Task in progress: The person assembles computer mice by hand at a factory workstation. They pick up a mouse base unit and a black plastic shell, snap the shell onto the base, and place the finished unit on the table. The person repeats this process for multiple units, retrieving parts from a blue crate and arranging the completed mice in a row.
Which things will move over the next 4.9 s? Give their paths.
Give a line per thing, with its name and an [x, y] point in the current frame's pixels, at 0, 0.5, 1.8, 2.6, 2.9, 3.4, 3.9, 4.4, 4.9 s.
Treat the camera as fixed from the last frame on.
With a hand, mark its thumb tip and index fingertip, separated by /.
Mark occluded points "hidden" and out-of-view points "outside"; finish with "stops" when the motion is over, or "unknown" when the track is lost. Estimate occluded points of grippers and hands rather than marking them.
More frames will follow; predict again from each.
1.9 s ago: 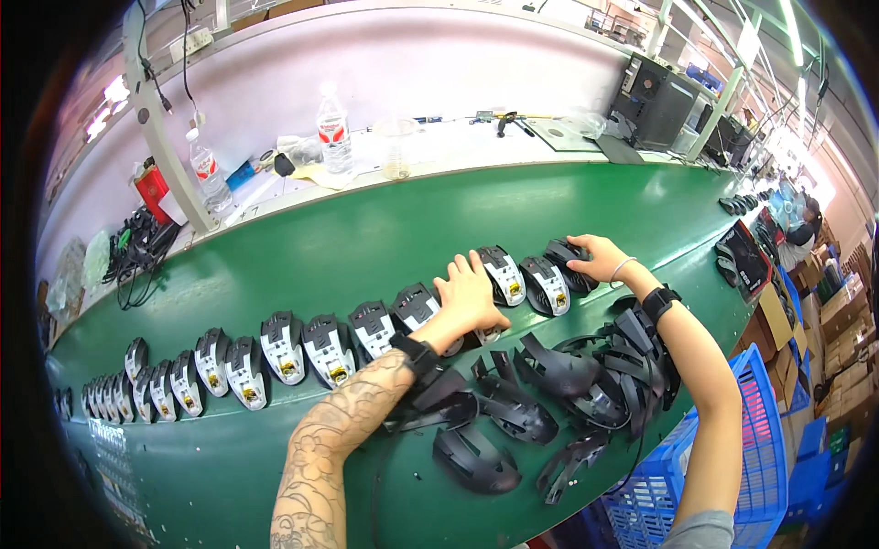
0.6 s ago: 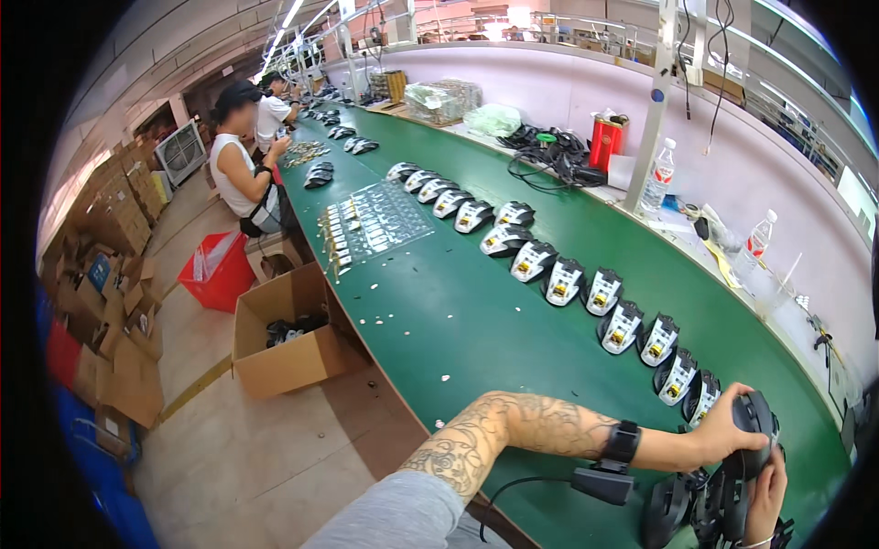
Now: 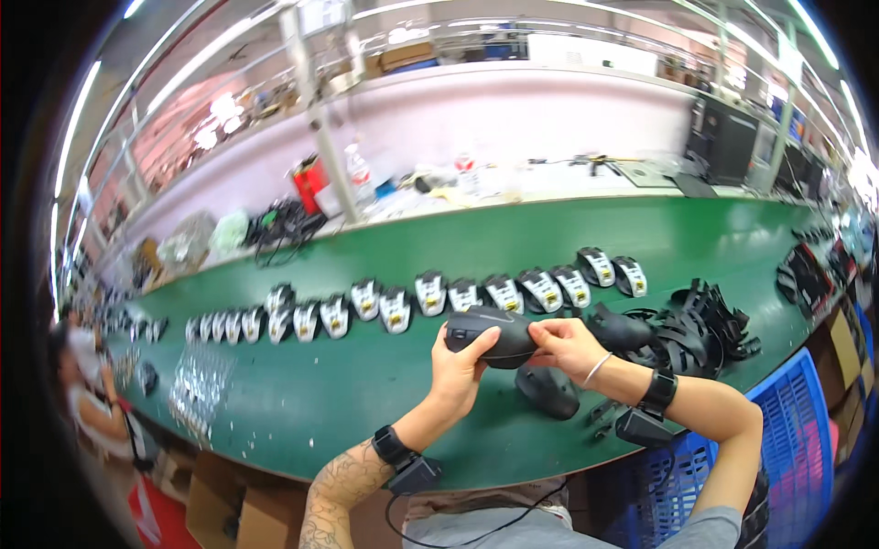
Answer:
black computer mouse: [490, 336] [543, 260] [652, 233] stops
mouse base unit: [629, 276] [629, 276] [629, 276] [629, 276] [629, 276] [629, 276] [642, 281] [619, 220] [542, 264]
black mouse shell: hidden hidden [587, 316] [610, 253] [648, 259] [645, 257] [643, 272] [615, 207] [539, 227]
mouse base unit: [595, 266] [595, 266] [595, 266] [595, 266] [609, 267] [615, 275] [612, 282] [606, 255] [606, 255]
left hand: [493, 329]/[476, 314] [498, 273]/[521, 277] [556, 323]/[555, 310] [599, 265]/[602, 282] [619, 275]/[607, 254] [620, 311]/[615, 266] [610, 314]/[613, 275] [609, 239]/[590, 231] [549, 283]/[531, 249]
right hand: [528, 326]/[518, 336] [548, 315]/[545, 254] [596, 343]/[594, 314] [625, 305]/[623, 253] [657, 305]/[654, 264] [651, 285]/[659, 259] [644, 297]/[650, 269] [628, 257]/[636, 204] [586, 279]/[576, 273]

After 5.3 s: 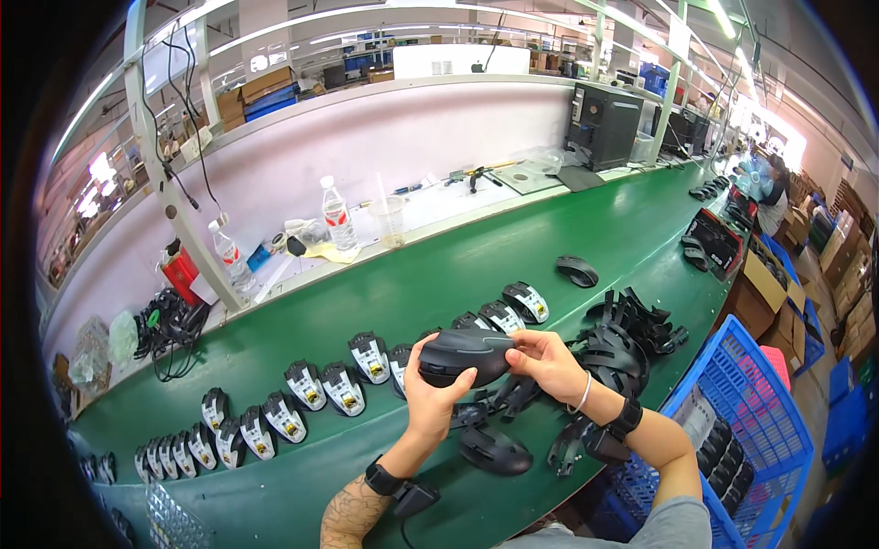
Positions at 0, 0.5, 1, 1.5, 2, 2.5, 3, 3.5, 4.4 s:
mouse base unit: [466, 361] [463, 364] [458, 364] [494, 286] [552, 289] hidden hidden hidden hidden
black mouse shell: [466, 355] [463, 358] [454, 360] [495, 283] [554, 286] [564, 289] stops
mouse base unit: [342, 388] [342, 388] [342, 388] [342, 388] [342, 388] [352, 389] [320, 397] [282, 518] [287, 520]
mouse base unit: [305, 384] [305, 384] [305, 384] [305, 384] [305, 384] [305, 384] [305, 384] [305, 384] [339, 391]
mouse base unit: [369, 357] [369, 357] [369, 357] [369, 357] [369, 357] [369, 357] [358, 356] [356, 340] [365, 332]
mouse base unit: [402, 368] [402, 368] [402, 368] [402, 368] [402, 368] [425, 375] [418, 371] hidden hidden
left hand: [477, 371]/[445, 336] [476, 367]/[451, 345] [417, 347]/[444, 346] [438, 358]/[439, 340] [382, 389]/[331, 362] [385, 389]/[336, 361] [369, 386]/[323, 367] [312, 503]/[268, 473] [363, 391]/[332, 381]
right hand: [507, 353]/[494, 345] [500, 358]/[489, 345] [481, 373]/[466, 331] [510, 295]/[517, 276] [559, 287]/[568, 266] [391, 375]/[399, 330] [387, 363]/[385, 322] [369, 350]/[390, 319] [378, 348]/[387, 314]

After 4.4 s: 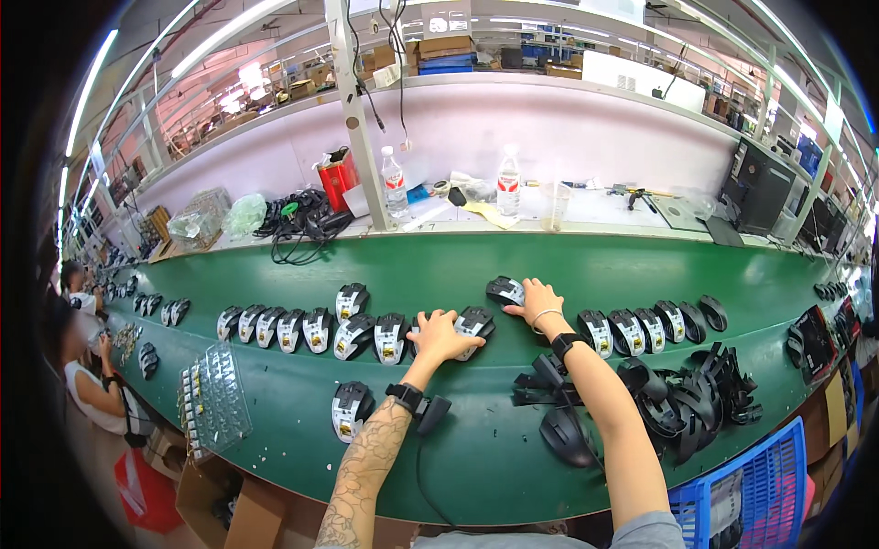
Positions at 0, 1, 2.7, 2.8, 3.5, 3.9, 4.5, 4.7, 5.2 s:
mouse base unit: [670, 320] [670, 320] [600, 318] [598, 318] [592, 322] [592, 322] [592, 322] [597, 322] [620, 325]
black mouse shell: hidden hidden [544, 399] [544, 399] [548, 394] [545, 391] [619, 397] [619, 393] [639, 382]
mouse base unit: [650, 329] [650, 329] [573, 336] [570, 336] [576, 341] stops
mouse base unit: [472, 328] [487, 333] [436, 360] [424, 378] [357, 428] [369, 427] stops
mouse base unit: [507, 291] [433, 449] stops
left hand: [481, 342]/[454, 323] [481, 354]/[473, 312] [430, 398]/[412, 363] [419, 412]/[400, 377] [370, 445]/[332, 415] [537, 389]/[538, 387] [611, 332]/[596, 326] [608, 325]/[573, 305] [625, 331]/[619, 302]
right hand: [508, 312]/[526, 286] [583, 320]/[600, 294] [551, 338]/[590, 309] [544, 339]/[585, 309] [536, 425]/[523, 396] [557, 381]/[552, 363] [608, 406]/[631, 374] [614, 416]/[631, 390] [634, 400]/[665, 380]

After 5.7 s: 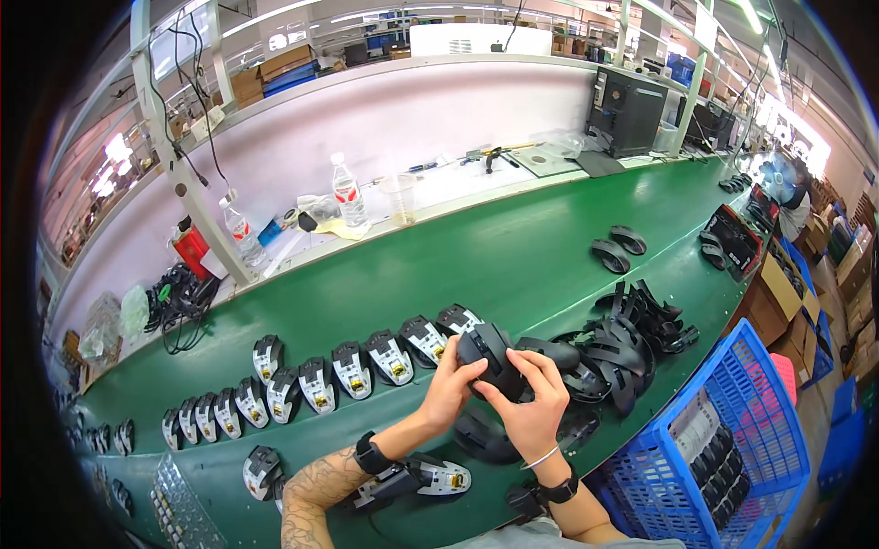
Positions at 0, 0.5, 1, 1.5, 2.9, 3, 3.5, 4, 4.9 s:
mouse base unit: [488, 361] [480, 347] [500, 315] [519, 303] hidden hidden hidden hidden hidden
black mouse shell: [490, 360] [484, 344] [503, 314] [520, 303] [547, 293] stops
mouse base unit: [461, 324] [461, 324] [461, 324] [461, 324] [461, 324] [461, 324] [506, 295] [495, 364] [475, 361]
black mouse shell: [483, 435] [483, 435] [483, 435] [486, 428] [551, 376] [557, 368] [561, 370] [502, 363] [481, 359]
left hand: [479, 355]/[477, 335] [476, 350]/[466, 326] [492, 279]/[494, 289] [518, 293]/[495, 275] [531, 349]/[531, 361] [520, 322]/[507, 320] [516, 311]/[495, 269] [475, 339]/[483, 336] [456, 336]/[468, 336]
right hand: [483, 384]/[514, 351] [523, 364]/[506, 364] [488, 407]/[519, 366] [485, 451]/[491, 408] [538, 399]/[568, 356] [549, 394]/[580, 354] [555, 399]/[578, 367] [493, 394]/[524, 357] [514, 369]/[510, 365]

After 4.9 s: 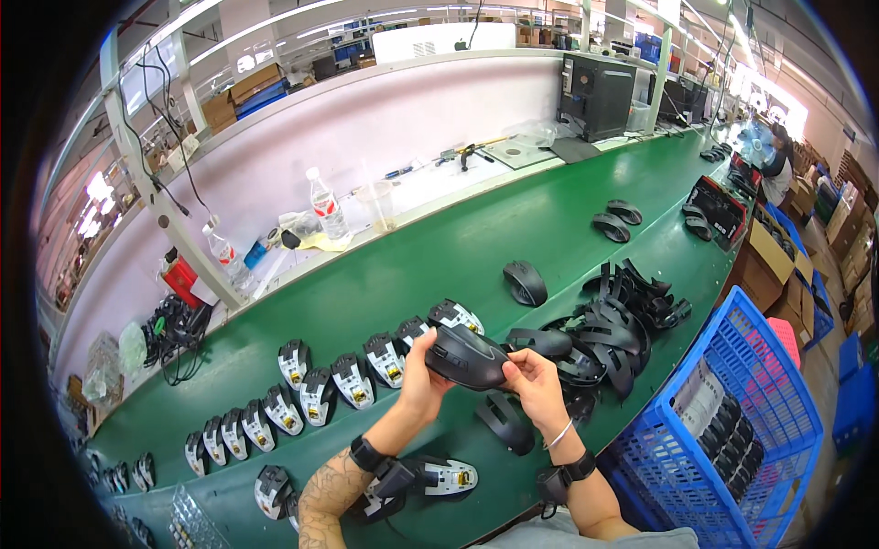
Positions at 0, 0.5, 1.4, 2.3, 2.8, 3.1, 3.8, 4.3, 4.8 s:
mouse base unit: [464, 360] [494, 347] hidden hidden hidden hidden hidden hidden hidden
black mouse shell: [467, 357] [495, 342] [524, 290] stops
mouse base unit: [456, 320] [456, 320] [456, 320] [476, 314] [479, 332] [475, 378] [470, 377] [473, 370] [481, 368]
black mouse shell: [504, 421] [504, 421] [512, 404] [526, 380] [529, 364] [480, 375] [473, 374] [473, 367] [483, 365]
left hand: [443, 337]/[456, 336] [475, 334]/[491, 359] [504, 315]/[490, 323] [479, 314]/[447, 292] [478, 329]/[471, 308] [476, 370]/[471, 349] [483, 381]/[454, 346] [472, 374]/[448, 341] [431, 325]/[461, 335]
right hand: [504, 363]/[501, 360] [533, 345]/[510, 350] [510, 433]/[517, 381] [520, 412]/[526, 372] [510, 398]/[538, 351] [482, 408]/[494, 364] [480, 406]/[494, 355] [497, 385]/[494, 381] [514, 370]/[500, 377]

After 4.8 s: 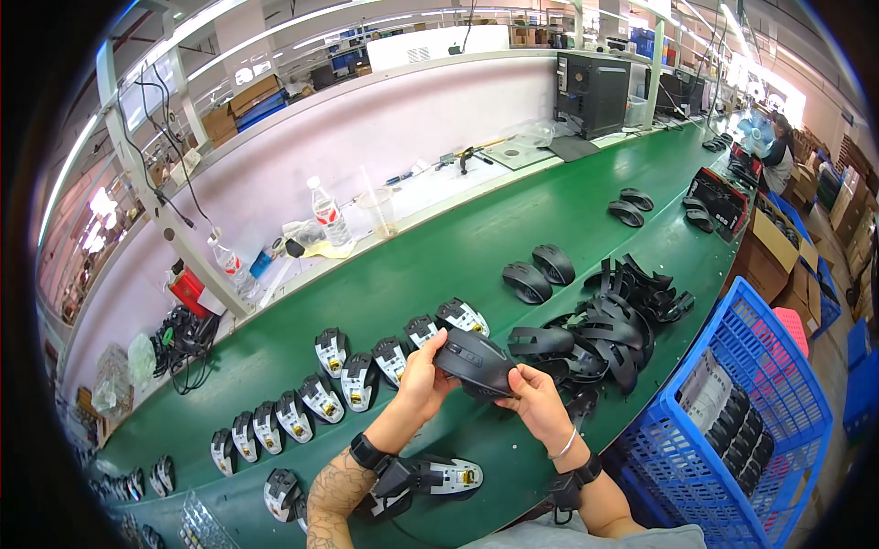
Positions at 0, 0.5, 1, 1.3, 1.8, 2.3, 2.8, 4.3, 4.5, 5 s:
mouse base unit: [474, 366] [501, 341] hidden hidden hidden hidden hidden hidden hidden hidden
black mouse shell: [475, 364] [511, 335] [513, 296] [518, 283] stops
mouse base unit: [463, 318] [463, 318] [463, 318] [463, 318] [463, 318] [463, 318] [463, 318] [480, 368] [477, 360] [486, 365]
black mouse shell: [579, 411] [577, 414] [576, 417] [573, 418] [553, 400] [515, 375] [527, 360] [491, 373] [483, 362] [486, 366]
left hand: [432, 327]/[462, 336] [487, 341]/[498, 362] [497, 306]/[489, 316] [496, 319]/[481, 310] [517, 377]/[527, 399] [499, 364]/[505, 373] [512, 347]/[518, 363] [504, 389]/[477, 356] [490, 379]/[457, 346] [450, 341]/[470, 344]
right hand: [515, 369]/[502, 376] [539, 357]/[525, 364] [565, 425]/[593, 418] [569, 422]/[594, 401] [559, 405]/[556, 392] [508, 404]/[522, 355] [519, 384]/[539, 343] [488, 403]/[504, 362] [503, 388]/[513, 357] [516, 376]/[510, 377]

